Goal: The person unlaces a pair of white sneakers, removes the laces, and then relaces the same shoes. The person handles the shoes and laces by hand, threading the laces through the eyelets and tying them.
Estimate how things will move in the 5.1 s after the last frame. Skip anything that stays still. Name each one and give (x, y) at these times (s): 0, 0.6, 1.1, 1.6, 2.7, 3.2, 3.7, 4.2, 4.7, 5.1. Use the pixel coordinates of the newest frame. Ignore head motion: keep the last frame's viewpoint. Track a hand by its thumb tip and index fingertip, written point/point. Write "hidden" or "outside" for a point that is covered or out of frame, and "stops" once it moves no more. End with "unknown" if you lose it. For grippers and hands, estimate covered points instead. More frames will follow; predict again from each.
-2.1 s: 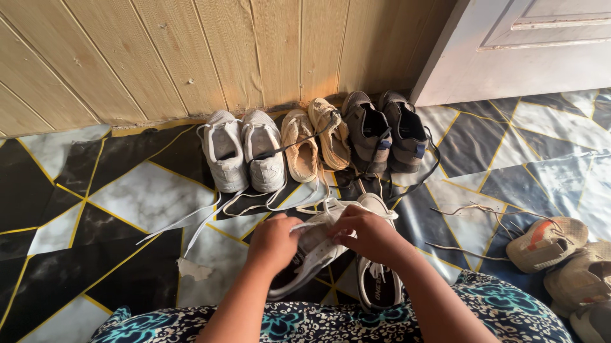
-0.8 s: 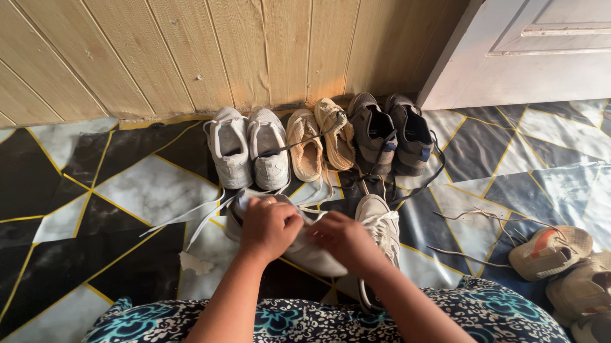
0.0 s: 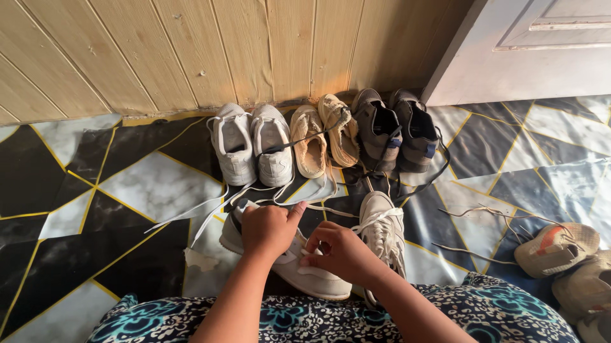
white lace-up sneaker: (288, 259) (291, 256) (297, 256) (293, 244) (296, 241) (296, 240) (285, 224) (348, 194) (334, 221) (332, 214)
left hand: (304, 204)/(286, 230) (309, 200)/(288, 223) (311, 204)/(290, 228) (306, 199)/(286, 224) (306, 198)/(285, 223) (310, 199)/(289, 221) (263, 183)/(262, 208) (338, 227)/(335, 227) (331, 214)/(317, 214) (349, 243)/(337, 254)
right hand: (306, 265)/(314, 254) (306, 255)/(313, 253) (314, 260)/(324, 256) (323, 260)/(337, 244) (306, 258)/(319, 261) (304, 263)/(317, 264) (309, 287)/(327, 275) (359, 208)/(353, 204) (343, 223)/(364, 194) (347, 219)/(367, 206)

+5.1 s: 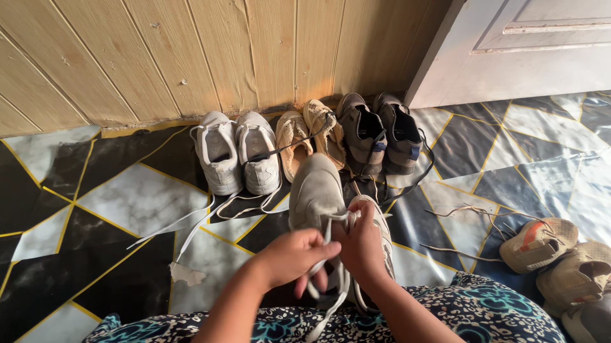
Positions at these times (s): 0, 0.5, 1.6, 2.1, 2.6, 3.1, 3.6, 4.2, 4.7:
white lace-up sneaker: (320, 219) (371, 174) (464, 122) (493, 174) (467, 175) stops
white lace-up sneaker: (378, 251) (378, 251) (378, 251) (378, 251) (362, 248) (319, 243) (312, 234) (308, 226) (308, 226)
left hand: (338, 247)/(327, 258) (312, 221)/(289, 223) (322, 234)/(318, 215) (312, 255)/(309, 242) (318, 252)/(314, 238) (307, 252)/(310, 224) (309, 245)/(308, 238) (309, 252)/(313, 233) (314, 243)/(313, 232)
right hand: (337, 223)/(356, 209) (392, 190)/(398, 187) (432, 167)/(442, 165) (449, 175)/(467, 180) (356, 263)/(361, 221) (325, 245)/(329, 241) (326, 228)/(324, 237) (324, 241)/(328, 236) (320, 239)/(323, 235)

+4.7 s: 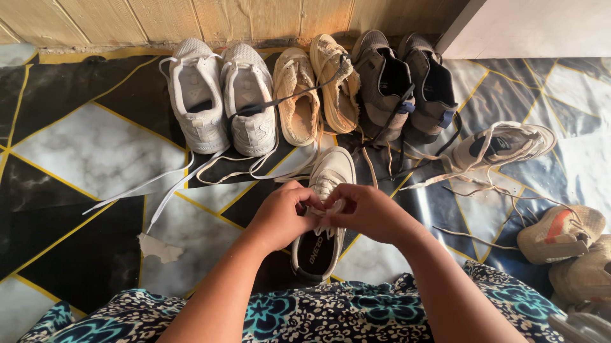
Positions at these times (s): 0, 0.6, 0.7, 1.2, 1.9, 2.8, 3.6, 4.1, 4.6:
left hand: (320, 223)/(319, 209) (316, 225)/(318, 211) (316, 225)/(314, 213) (318, 204)/(321, 192) (318, 216)/(318, 205) (271, 160)/(226, 141) (296, 216)/(294, 209) (295, 212)/(289, 207) (295, 214)/(285, 209)
right hand: (328, 219)/(331, 213) (346, 183)/(348, 178) (382, 157)/(382, 153) (331, 227)/(337, 207) (353, 182)/(343, 188) (335, 195)/(344, 181) (334, 202)/(342, 197) (374, 171)/(377, 172) (351, 183)/(350, 180)

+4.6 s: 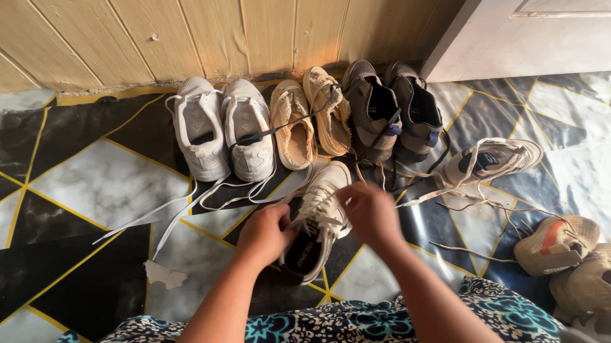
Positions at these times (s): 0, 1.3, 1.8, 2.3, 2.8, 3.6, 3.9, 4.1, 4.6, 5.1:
white lace-up sneaker: (316, 224) (316, 220) (317, 221) (318, 222) (320, 222) (322, 222) (319, 230) (315, 229) (321, 221) (329, 227)
left hand: (292, 232)/(282, 228) (328, 243)/(307, 233) (318, 247)/(307, 244) (316, 249)/(306, 245) (319, 249)/(308, 246) (315, 255)/(304, 245) (309, 229)/(298, 222) (291, 215)/(295, 212) (303, 215)/(309, 216) (301, 213)/(305, 213)
right hand: (344, 201)/(343, 198) (323, 229)/(336, 233) (339, 209)/(332, 216) (334, 204)/(348, 186) (347, 182)/(350, 184) (352, 210)/(357, 192) (329, 209)/(335, 201) (316, 221)/(323, 216) (325, 213)/(331, 201) (349, 196)/(348, 200)

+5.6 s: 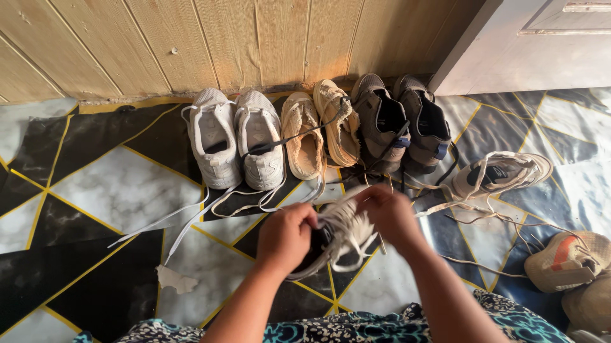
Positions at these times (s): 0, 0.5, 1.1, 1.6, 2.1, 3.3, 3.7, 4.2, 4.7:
left hand: (307, 221)/(313, 222) (308, 223)/(311, 228) (301, 221)/(306, 221) (318, 240)/(320, 223) (328, 244)/(317, 237) (323, 244)/(317, 237) (324, 246)/(316, 240) stops
right hand: (359, 199)/(356, 198) (335, 217)/(333, 210) (340, 222)/(348, 218) (334, 213)/(326, 222) (333, 239)/(337, 236) (348, 208)/(358, 213) (331, 225)/(339, 236) (329, 234)/(337, 250) (381, 191)/(388, 194)

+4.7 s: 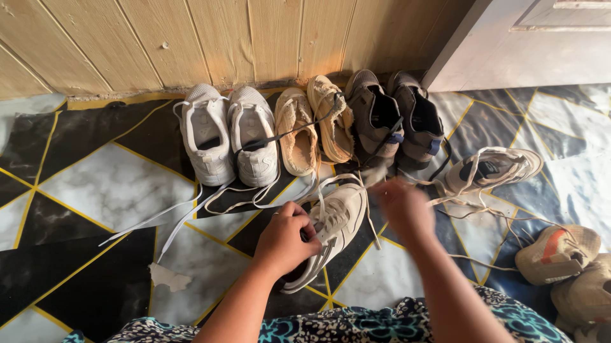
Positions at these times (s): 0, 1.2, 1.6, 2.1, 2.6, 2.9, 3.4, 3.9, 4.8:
white lace-up sneaker: (324, 235) (323, 230) (315, 235) (309, 251) (317, 238) (315, 234) (321, 229) (307, 232) (297, 225)
left hand: (318, 245)/(308, 240) (323, 243)/(315, 233) (322, 223)/(318, 218) (310, 219)/(309, 223) (314, 224)/(308, 219) (219, 188)/(212, 193) (317, 246)/(307, 236) (303, 230)/(303, 220) (286, 205)/(278, 203)
right hand: (375, 189)/(382, 191) (334, 219)/(344, 220) (326, 232)/(331, 227) (322, 230)/(329, 225) (326, 221)/(336, 212) (330, 221)/(338, 215) (349, 203)/(355, 204) (322, 228)/(323, 221) (312, 228)/(310, 220)

